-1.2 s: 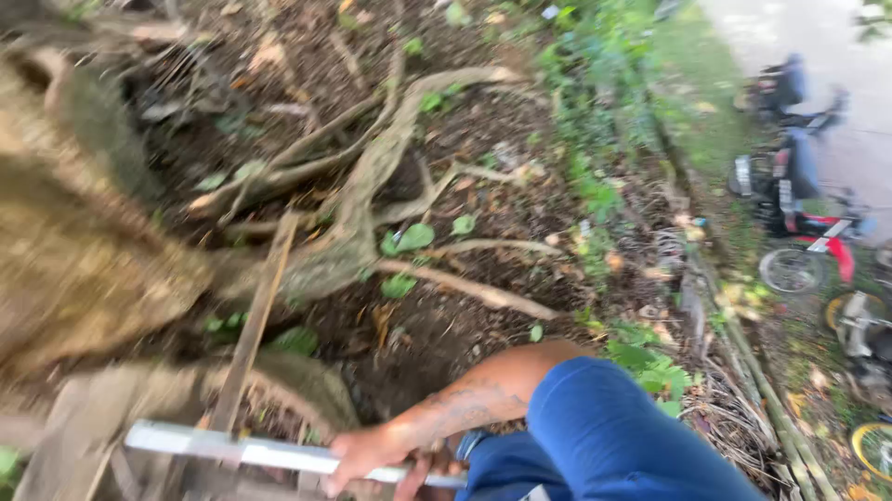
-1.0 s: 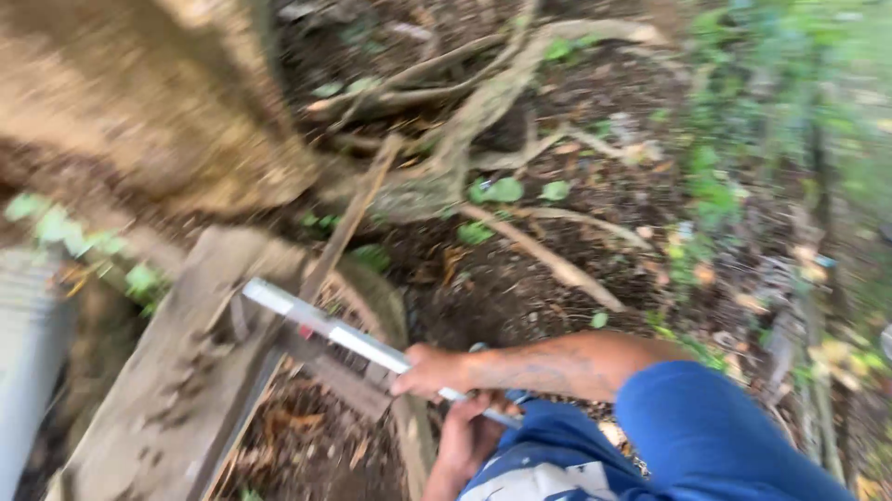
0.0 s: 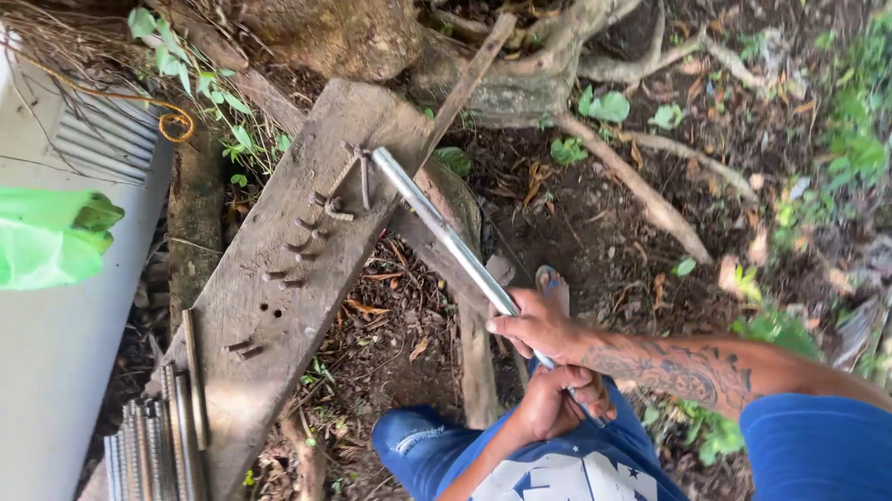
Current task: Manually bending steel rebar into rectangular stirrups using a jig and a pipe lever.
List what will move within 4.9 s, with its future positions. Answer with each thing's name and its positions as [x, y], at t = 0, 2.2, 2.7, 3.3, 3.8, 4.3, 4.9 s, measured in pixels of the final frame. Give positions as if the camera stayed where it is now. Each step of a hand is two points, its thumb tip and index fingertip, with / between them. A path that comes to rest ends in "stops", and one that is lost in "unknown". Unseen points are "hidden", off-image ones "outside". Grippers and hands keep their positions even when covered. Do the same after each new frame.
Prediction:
shiny metal pipe: [488, 285] [375, 408] [353, 378] [373, 375] [353, 412] [339, 456] [363, 416]
bent rebar piece: [343, 174] [276, 287] [299, 242] [253, 282] stops
right hand: [492, 325]/[498, 324] outside [347, 500]/[352, 492] [370, 462]/[362, 456] [358, 486]/[350, 476] [332, 485]/[322, 483] [423, 355]/[415, 339]

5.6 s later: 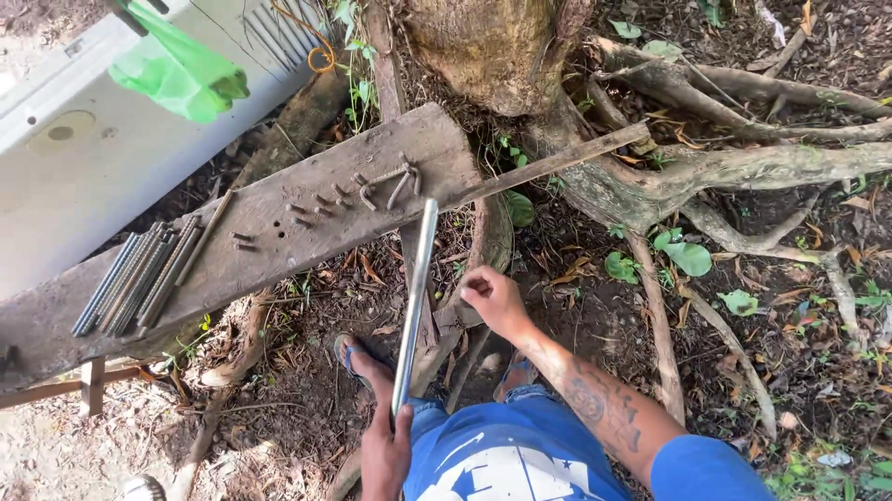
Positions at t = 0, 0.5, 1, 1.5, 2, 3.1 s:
shiny metal pipe: [414, 313] [381, 347] [390, 355] [371, 319] stops
left hand: [404, 405]/[394, 392] [394, 435]/[389, 440] [407, 446]/[397, 442] [390, 408]/[391, 408] [391, 402]/[393, 406] [398, 404]/[395, 415]
right hand: [463, 291]/[464, 285] [390, 179]/[380, 165] [384, 168]/[370, 175] [383, 177]/[373, 176] [416, 209]/[411, 150] [405, 195]/[406, 177]

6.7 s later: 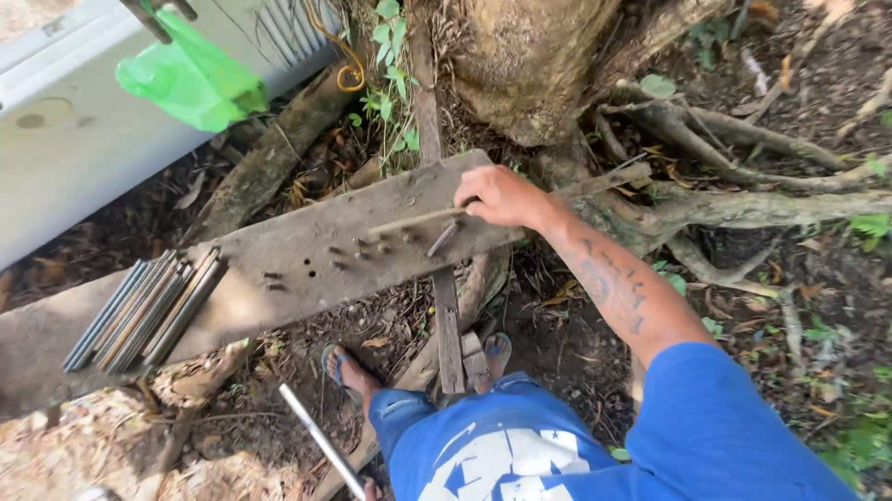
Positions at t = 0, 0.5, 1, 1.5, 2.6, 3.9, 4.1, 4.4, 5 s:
shiny metal pipe: hidden hidden [317, 416] [321, 419] [589, 208] [618, 175] [613, 172] [609, 160] [593, 187]
short straight rebar rod: [418, 220] [409, 217] [429, 208] [428, 217] [424, 210] [434, 212] [430, 216] [425, 219] [420, 218]
right hand: [470, 211]/[462, 206] [451, 197]/[439, 187] [468, 197]/[457, 194] [470, 204]/[457, 196] [595, 249]/[598, 247] [585, 196]/[583, 173] [584, 195]/[581, 172] [582, 185]/[576, 164] [573, 205]/[566, 182]

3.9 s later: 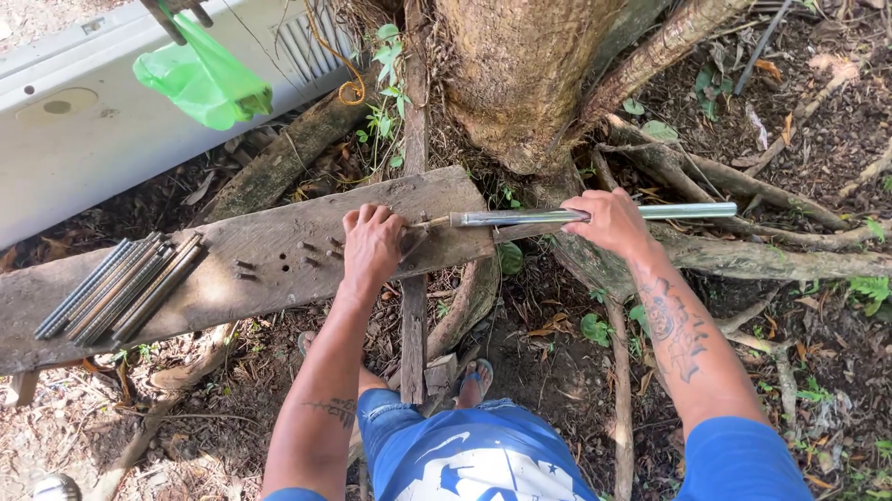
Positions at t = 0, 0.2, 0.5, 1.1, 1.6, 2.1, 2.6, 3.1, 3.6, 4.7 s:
shiny metal pipe: [594, 214] [590, 212] [587, 201] [572, 224] [575, 220] [580, 221] [577, 202] [576, 198] [573, 225] [569, 221]
left hand: [398, 231]/[399, 224] [400, 232]/[401, 226] [404, 233]/[406, 226] [404, 232]/[405, 226] [411, 236]/[407, 228] [412, 234]/[408, 228] [413, 237]/[410, 231] [411, 235]/[410, 229] [412, 238]/[409, 233] [415, 234]/[417, 228]
right hand: [564, 231]/[563, 211] [563, 230]/[561, 210] [562, 222]/[558, 202] [554, 239]/[548, 218] [557, 233]/[545, 211] [559, 233]/[544, 209] [558, 218]/[540, 198] [561, 210]/[540, 197] [566, 231]/[544, 212] [672, 224]/[678, 220]

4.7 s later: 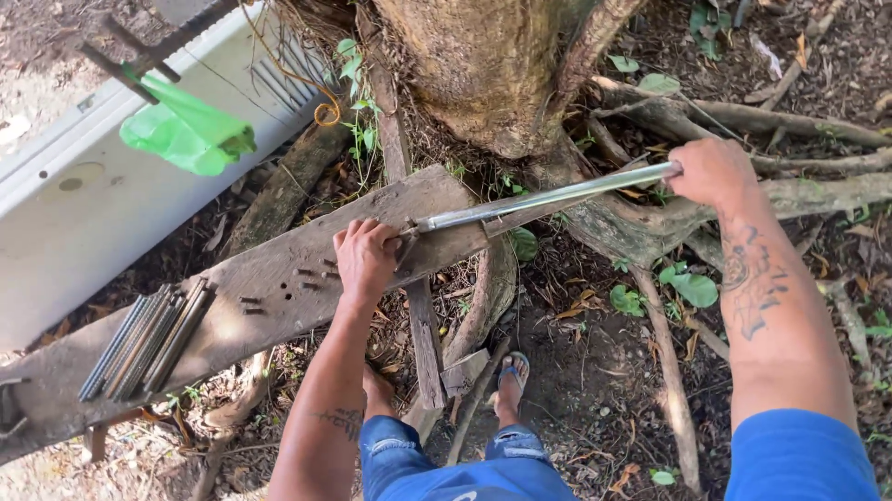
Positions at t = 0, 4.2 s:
shiny metal pipe: [560, 195] [733, 269]
right hand: [671, 180]/[677, 174] [799, 328]/[798, 334]

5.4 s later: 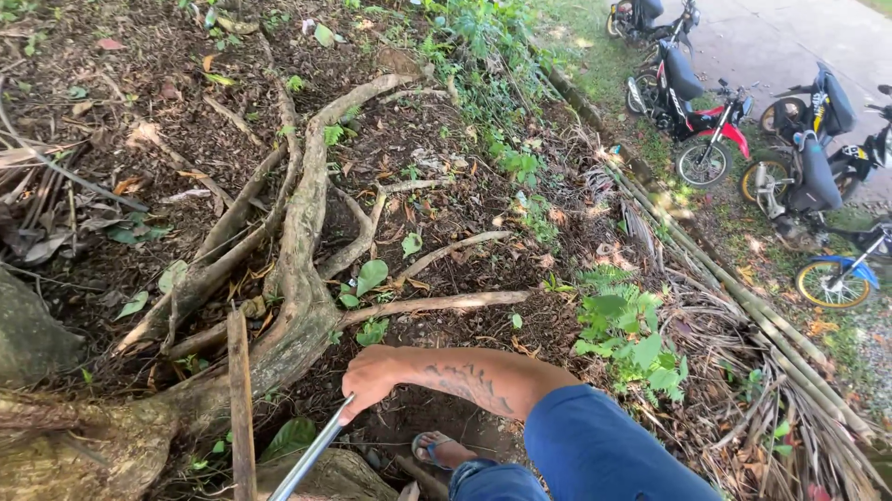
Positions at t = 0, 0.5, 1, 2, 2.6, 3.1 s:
shiny metal pipe: [309, 458] [319, 461] [346, 456] hidden [370, 420] [336, 420]
right hand: [345, 426]/[375, 400] [348, 438]/[379, 412] [360, 447]/[388, 420] [404, 395]/[385, 389] [395, 409]/[388, 404] [399, 370]/[400, 362]

